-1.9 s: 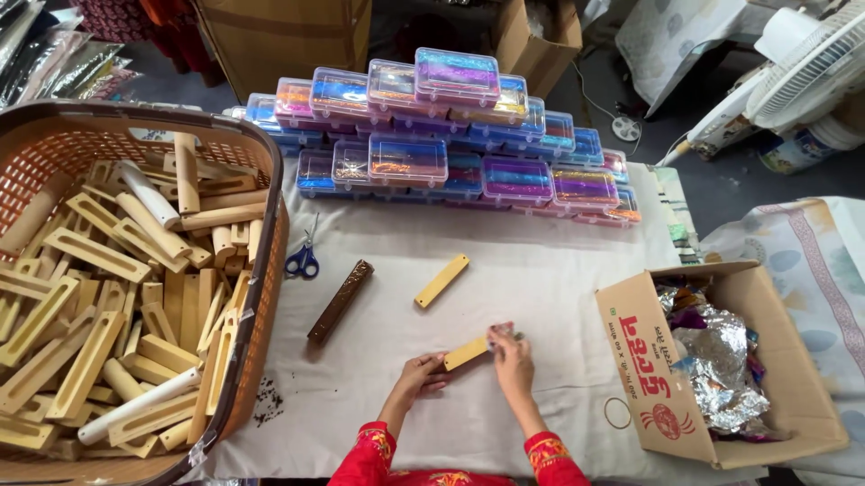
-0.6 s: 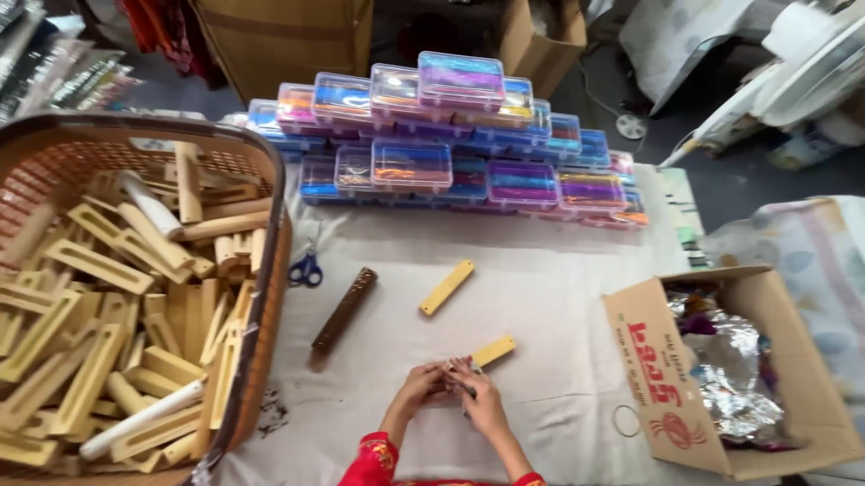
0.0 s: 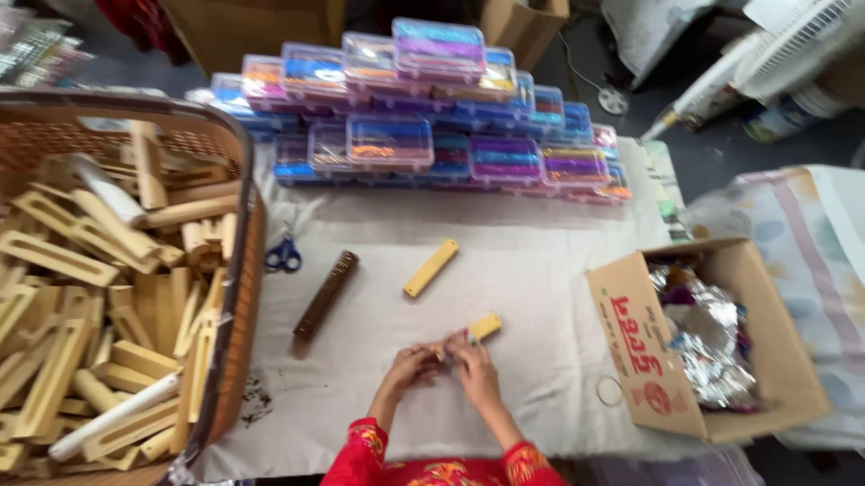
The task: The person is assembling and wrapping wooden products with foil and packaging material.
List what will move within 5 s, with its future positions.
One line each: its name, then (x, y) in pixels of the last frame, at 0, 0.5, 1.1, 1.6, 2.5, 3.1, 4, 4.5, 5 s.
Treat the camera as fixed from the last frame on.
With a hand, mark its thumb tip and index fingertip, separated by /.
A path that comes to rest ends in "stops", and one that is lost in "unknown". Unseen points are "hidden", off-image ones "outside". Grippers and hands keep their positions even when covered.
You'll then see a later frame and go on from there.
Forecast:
small patterned cloth rag: (456, 346) (467, 342) (484, 335) (464, 342) (493, 320) (455, 340) (469, 337) (468, 344) (478, 346)
left hand: (430, 348)/(438, 347) (430, 349)/(438, 347) (435, 350)/(441, 350) (439, 355)/(435, 324) (441, 354)/(436, 328) (441, 352)/(437, 337) (435, 358)/(433, 344) (438, 359)/(435, 348) (434, 352)/(429, 337)
right hand: (459, 361)/(448, 344) (469, 353)/(460, 337) (483, 351)/(471, 333) (469, 361)/(457, 335) (491, 327)/(483, 309) (459, 359)/(453, 341) (462, 357)/(453, 334) (468, 357)/(464, 331) (476, 354)/(470, 338)

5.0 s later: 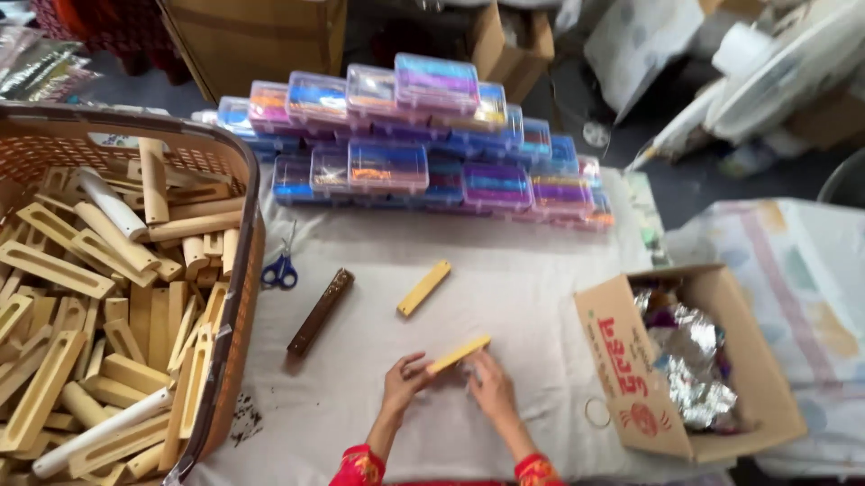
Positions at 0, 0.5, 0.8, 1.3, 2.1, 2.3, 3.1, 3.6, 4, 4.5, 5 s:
small patterned cloth rag: (474, 371) (484, 349) (442, 376) (449, 378) (479, 364) (481, 362) (468, 363) (463, 368) (447, 378) (451, 377) (442, 380)
right hand: (471, 379)/(467, 363) (471, 360)/(477, 342) (444, 380)/(447, 364) (449, 377)/(455, 362) (473, 372)/(476, 356) (474, 365)/(478, 354) (469, 380)/(456, 359) (463, 388)/(452, 366) (458, 385)/(452, 364) (454, 392)/(446, 372) (450, 387)/(445, 372)

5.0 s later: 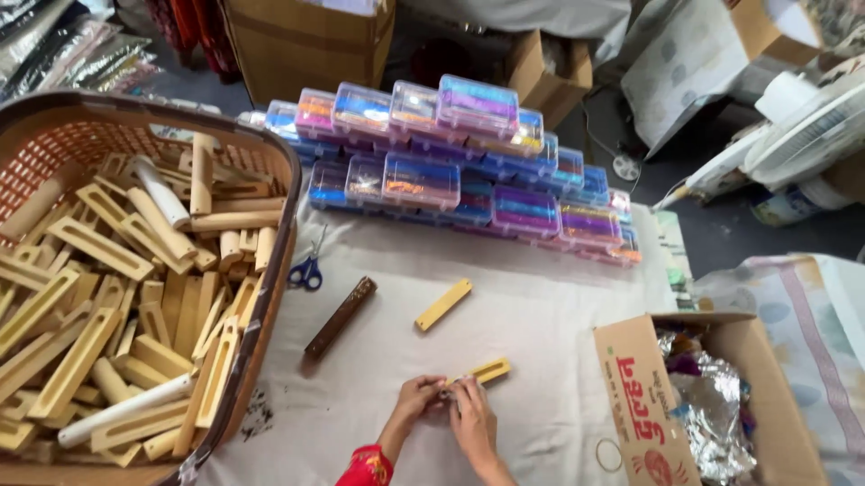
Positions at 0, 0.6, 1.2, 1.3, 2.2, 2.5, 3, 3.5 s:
small patterned cloth rag: (456, 390) (469, 390) (493, 375) (502, 368) (495, 373) (485, 386) (464, 396) (470, 379)
right hand: (463, 398)/(459, 382) (470, 387)/(476, 377) (491, 376)/(494, 366) (501, 372)/(504, 360) (488, 393)/(480, 370) (486, 393)/(481, 374) (467, 394)/(471, 381) (474, 400)/(466, 374)

